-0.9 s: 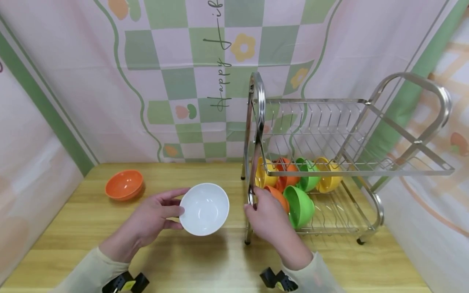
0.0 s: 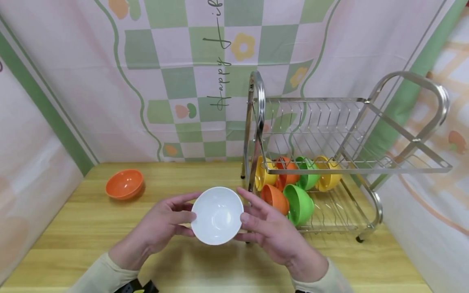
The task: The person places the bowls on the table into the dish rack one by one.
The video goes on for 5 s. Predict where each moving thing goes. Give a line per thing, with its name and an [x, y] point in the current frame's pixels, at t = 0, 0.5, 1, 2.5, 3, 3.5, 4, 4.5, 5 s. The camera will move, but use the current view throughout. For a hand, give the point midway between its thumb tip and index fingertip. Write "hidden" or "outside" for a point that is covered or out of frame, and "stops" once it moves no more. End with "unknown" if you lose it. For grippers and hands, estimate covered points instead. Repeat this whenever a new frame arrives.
white bowl: [218, 216] [222, 217] [226, 217] [302, 193] [318, 186] [329, 187] [339, 189] [328, 201] [321, 205]
left hand: [211, 206] [216, 207] [219, 207] [255, 195] [259, 195] stops
right hand: [248, 202] [247, 199] [251, 201] [333, 185] [348, 181] [359, 179] [362, 181] [342, 192] [333, 195]

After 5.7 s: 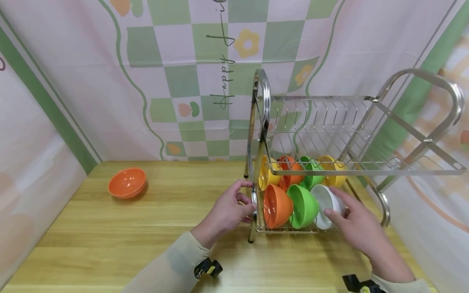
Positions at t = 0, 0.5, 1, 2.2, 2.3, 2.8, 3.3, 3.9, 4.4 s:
left hand: [266, 195] [265, 195] [265, 196] [266, 193] [264, 189] [237, 180] [222, 178] unknown
right hand: [337, 197] [335, 198] [336, 195] [308, 182] [302, 180] [279, 181] [258, 184] [261, 190] [262, 190]

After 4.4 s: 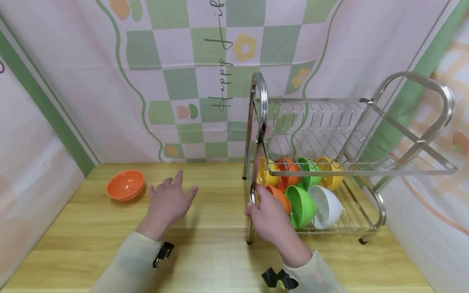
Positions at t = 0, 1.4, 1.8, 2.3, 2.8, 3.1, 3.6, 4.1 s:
orange bowl: [125, 186] [125, 186] [125, 186] [129, 185] [132, 185] [139, 185] [161, 190] [191, 205]
left hand: [197, 178] [117, 184] [124, 183] [123, 188] [128, 188] [134, 187] [156, 190] [184, 202]

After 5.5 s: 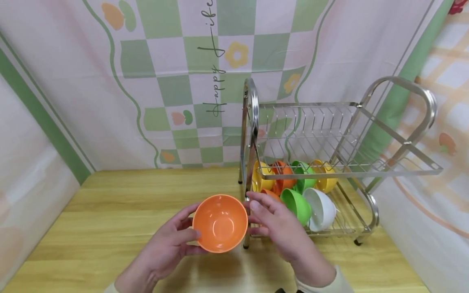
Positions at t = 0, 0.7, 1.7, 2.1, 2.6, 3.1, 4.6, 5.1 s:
orange bowl: [221, 223] [224, 225] [244, 222] [277, 212] [305, 202] [322, 195] [349, 200] [341, 205]
left hand: [214, 219] [218, 219] [211, 196] [234, 192] [256, 195] [259, 197] stops
right hand: [257, 198] [250, 207] [271, 203] [305, 198] [335, 192] [353, 189] [358, 191] [348, 197]

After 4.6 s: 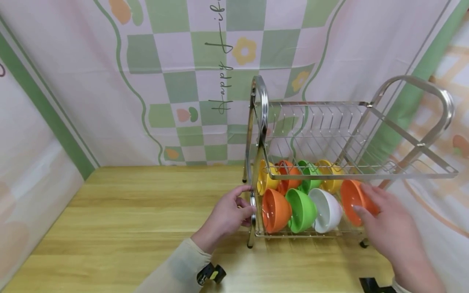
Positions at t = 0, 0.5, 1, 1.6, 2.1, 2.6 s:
orange bowl: [358, 202] [349, 207] stops
right hand: [367, 193] [356, 199] [355, 197] [362, 194] [364, 193] unknown

